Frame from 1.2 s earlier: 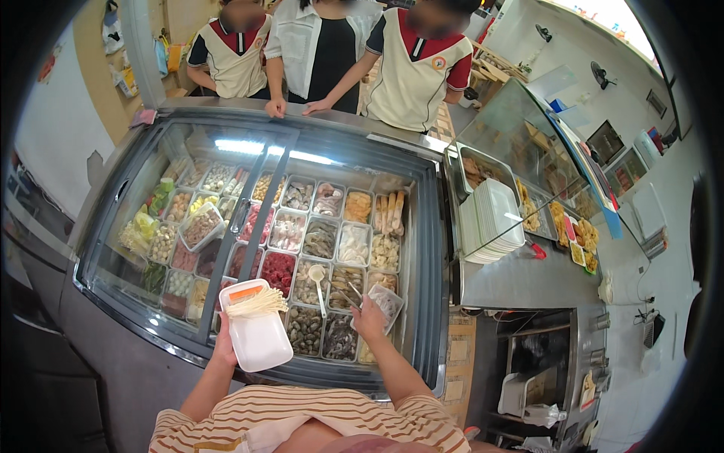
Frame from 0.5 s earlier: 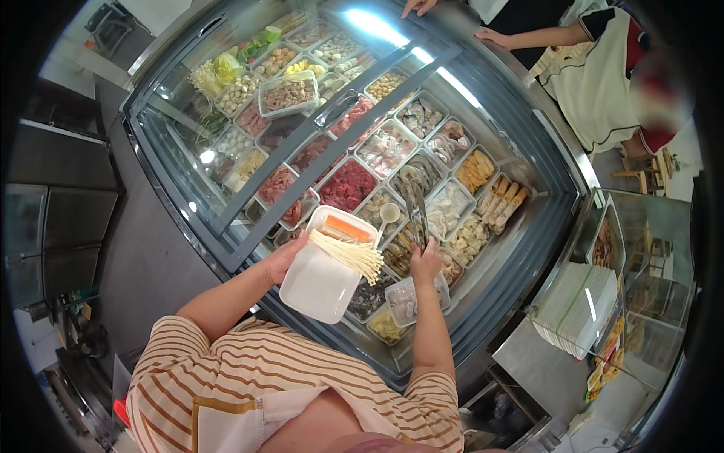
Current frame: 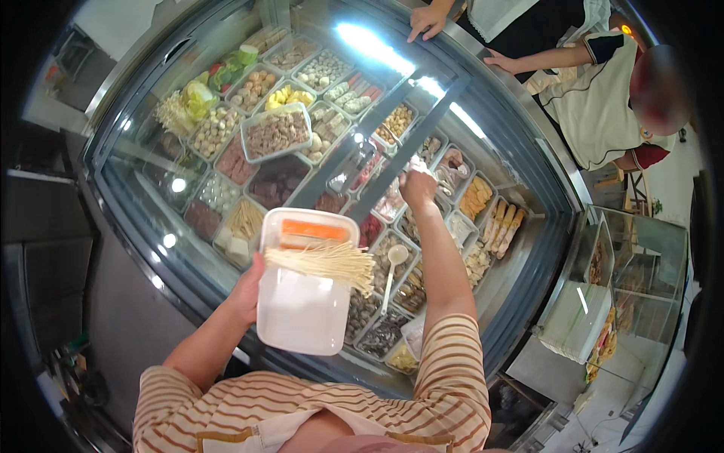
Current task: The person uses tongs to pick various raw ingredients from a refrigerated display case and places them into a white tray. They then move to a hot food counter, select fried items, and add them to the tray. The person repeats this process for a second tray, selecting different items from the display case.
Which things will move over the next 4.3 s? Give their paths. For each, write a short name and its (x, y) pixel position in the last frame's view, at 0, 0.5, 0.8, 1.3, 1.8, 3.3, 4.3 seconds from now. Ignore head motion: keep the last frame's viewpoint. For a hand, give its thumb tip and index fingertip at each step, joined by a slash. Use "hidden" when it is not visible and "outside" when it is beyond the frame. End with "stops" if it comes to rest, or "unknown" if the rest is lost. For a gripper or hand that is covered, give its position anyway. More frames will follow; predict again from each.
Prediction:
white tray with enoki and crab sticks: (308, 281) (254, 239) (255, 240) (260, 240) (266, 234) (362, 366) (426, 401)
metal tongs: (395, 148) (391, 109) (391, 106) (390, 102) (419, 143) (434, 372) (446, 427)
pale sausage roll: (358, 104) (358, 104) (358, 104) (364, 100) (406, 124) (351, 342) (428, 394)
left hand: (254, 250)/(298, 252) (200, 217)/(243, 215) (202, 217)/(243, 213) (207, 215)/(245, 212) (212, 212)/(250, 210) (341, 351)/(372, 341) (432, 386)/(441, 386)
right hand: (400, 178)/(410, 174) (404, 122)/(408, 118) (392, 109)/(401, 108) (398, 100)/(404, 97) (417, 153)/(423, 151) (405, 394)/(411, 388) (410, 428)/(418, 424)

